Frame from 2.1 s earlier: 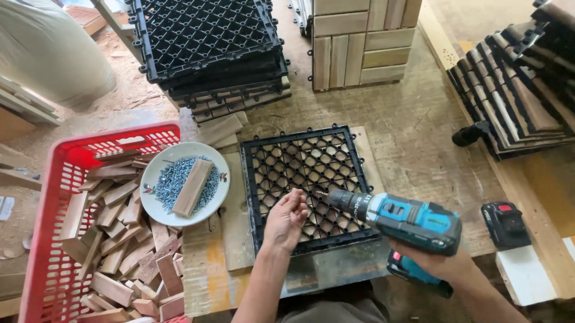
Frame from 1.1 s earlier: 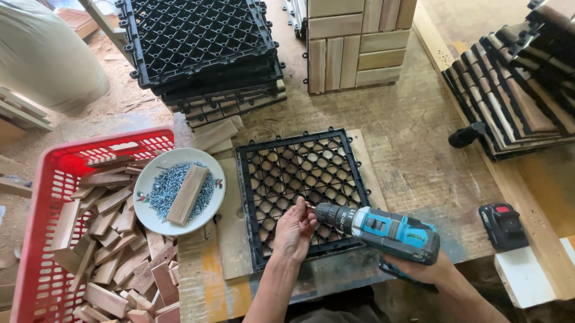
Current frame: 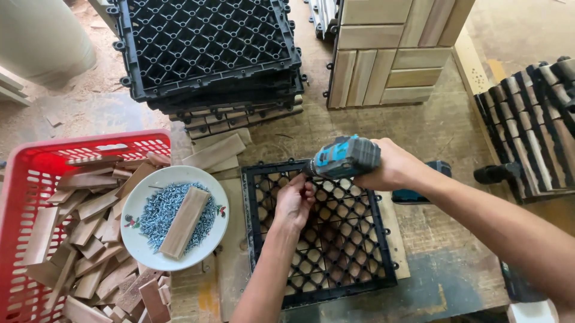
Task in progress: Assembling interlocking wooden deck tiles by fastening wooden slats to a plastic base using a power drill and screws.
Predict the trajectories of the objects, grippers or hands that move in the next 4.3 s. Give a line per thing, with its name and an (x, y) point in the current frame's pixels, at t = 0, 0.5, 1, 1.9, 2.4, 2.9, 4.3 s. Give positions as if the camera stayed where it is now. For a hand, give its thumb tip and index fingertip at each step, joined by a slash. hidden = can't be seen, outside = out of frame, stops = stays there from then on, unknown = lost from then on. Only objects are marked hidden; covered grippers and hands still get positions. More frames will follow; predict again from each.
teal cordless drill: (346, 159) (330, 138) (322, 140) (391, 296) (388, 287) (417, 220) (350, 136)
left hand: (304, 178)/(309, 175) (278, 191)/(280, 175) (281, 196)/(281, 174) (299, 221)/(307, 233) (302, 225)/(308, 229) (305, 198)/(297, 188) (333, 202)/(308, 163)
right hand: (347, 181)/(359, 170) (340, 157)/(344, 148) (338, 155)/(340, 147) (379, 314)/(388, 291) (384, 309)/(406, 280) (404, 235)/(412, 236) (365, 153)/(369, 152)

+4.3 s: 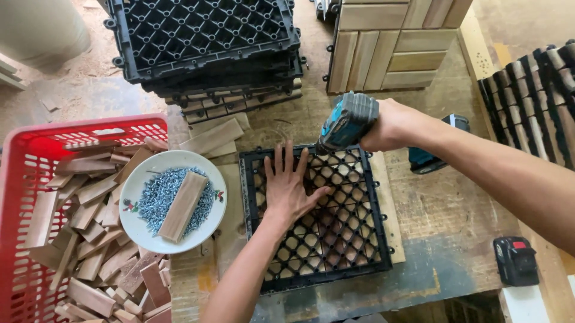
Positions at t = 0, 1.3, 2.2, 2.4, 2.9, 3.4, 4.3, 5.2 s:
teal cordless drill: (349, 123) (351, 140) (366, 289) (361, 286) (358, 284) (376, 307) (396, 268) (376, 172)
left hand: (331, 189)/(306, 150) (331, 192)/(304, 150) (160, 205)/(159, 203) (162, 208)/(158, 201) (165, 197)/(157, 193) (299, 245)/(297, 237) (316, 204)/(314, 206) (316, 171)/(307, 177)
right hand: (363, 140)/(368, 138) (363, 164)/(370, 145) (360, 294)/(360, 286) (360, 291)/(358, 282) (357, 288)/(357, 270) (342, 280)/(342, 288) (380, 287)/(387, 283) (379, 194)/(388, 191)

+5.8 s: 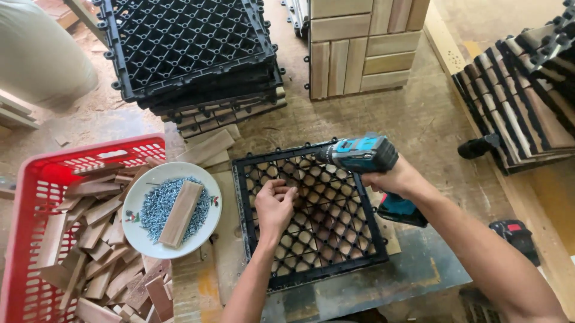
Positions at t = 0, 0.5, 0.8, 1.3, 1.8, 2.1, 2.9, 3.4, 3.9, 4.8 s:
teal cordless drill: (363, 155) (382, 184) (376, 187) (367, 186) (363, 190) (362, 188) (350, 155) (339, 140) (326, 145) (322, 144)
left hand: (294, 190)/(284, 183) (307, 182)/(301, 168) (303, 187)/(310, 184) (303, 188)/(309, 181) (305, 188)/(312, 182) (308, 191)/(313, 183) (310, 173)/(308, 169) (312, 178)/(311, 169) (309, 176)/(308, 171) (309, 173)/(306, 169)
right hand: (361, 178)/(367, 183) (373, 210)/(382, 220) (369, 216)/(381, 226) (364, 211)/(376, 219) (366, 209)/(370, 211) (364, 210)/(369, 199) (361, 180)/(369, 181) (354, 165)/(359, 167) (344, 160)/(353, 163) (342, 158)/(350, 162)

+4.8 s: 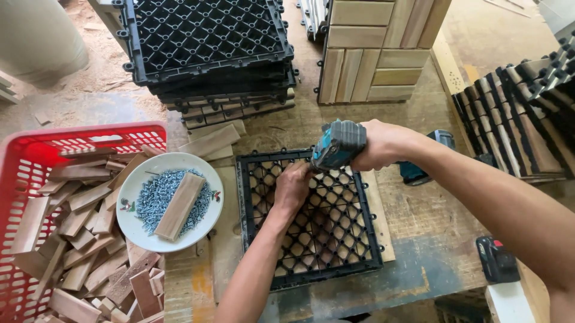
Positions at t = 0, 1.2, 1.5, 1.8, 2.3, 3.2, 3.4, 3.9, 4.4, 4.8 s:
teal cordless drill: (340, 146) (340, 153) (344, 145) (344, 150) (348, 150) (341, 145) (336, 151) (347, 155) (354, 255) (347, 257)
left hand: (313, 174)/(311, 169) (315, 174)/(309, 170) (317, 179)/(311, 171) (313, 175)/(311, 171) (312, 176)/(309, 170) (284, 182)/(277, 167) (243, 188)/(238, 177) (199, 196)/(192, 190) (150, 213)/(151, 209) (159, 203)/(149, 209)
right hand: (358, 162)/(366, 167) (359, 169)/(367, 173) (361, 168)/(367, 172) (364, 168)/(370, 175) (363, 174)/(369, 178) (363, 165)/(367, 170) (358, 162)/(363, 168) (366, 178)/(368, 178) (374, 251)/(364, 231) (377, 252)/(358, 232)

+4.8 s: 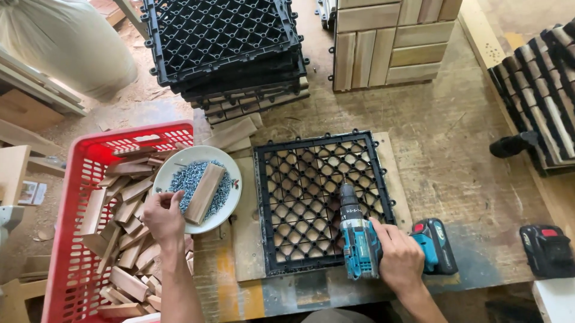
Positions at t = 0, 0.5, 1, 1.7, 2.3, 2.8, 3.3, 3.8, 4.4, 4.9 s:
teal cordless drill: (361, 244) (347, 229) (335, 252) (341, 266) (346, 237) (387, 226) (372, 184) (348, 160) (330, 146) (322, 147)
small metal screw: hidden hidden hidden (274, 206) (283, 193) (319, 204) hidden hidden hidden hidden
left hand: (183, 191)/(175, 197) (264, 191)/(265, 188) (274, 190)/(270, 186) (265, 195)/(275, 202) (277, 184)/(289, 190) (312, 202)/(327, 201) (311, 184)/(323, 184) (310, 185)/(326, 184) (330, 176)/(321, 141) (324, 178)/(316, 141)
right hand: (393, 240)/(373, 218) (364, 208)/(358, 196) (335, 232)/(334, 217) (334, 245)/(330, 231) (342, 235)/(337, 211) (382, 245)/(383, 230) (370, 204)/(382, 196) (358, 182)/(367, 168) (346, 156)/(352, 148) (345, 158)/(348, 149)

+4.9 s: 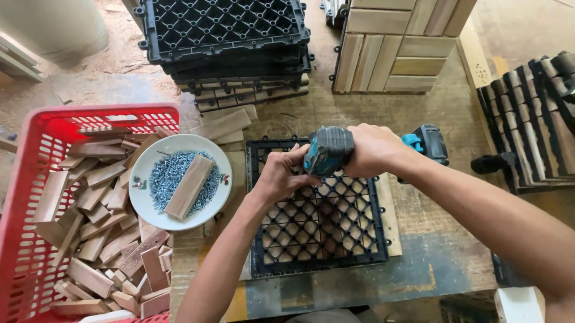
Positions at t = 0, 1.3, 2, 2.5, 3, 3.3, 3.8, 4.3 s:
teal cordless drill: (329, 152) (345, 272) (389, 240) (367, 233) (361, 203) (331, 152) (315, 149) (335, 146)
small metal screw: hidden hidden (294, 203) (283, 211) (283, 209) (287, 186) hidden hidden
left hand: (326, 183)/(322, 144) (174, 187)/(169, 183) (290, 207)/(290, 200) (279, 211)/(282, 207) (282, 206)/(285, 204) (290, 185)/(291, 181) (265, 177)/(265, 173) (296, 194)/(289, 183)
right hand: (353, 166)/(353, 156) (355, 256)/(348, 239) (371, 256)/(375, 226) (356, 261)/(356, 231) (354, 236)/(353, 215) (338, 186)/(346, 155) (317, 183)/(326, 152) (336, 188)/(343, 149)

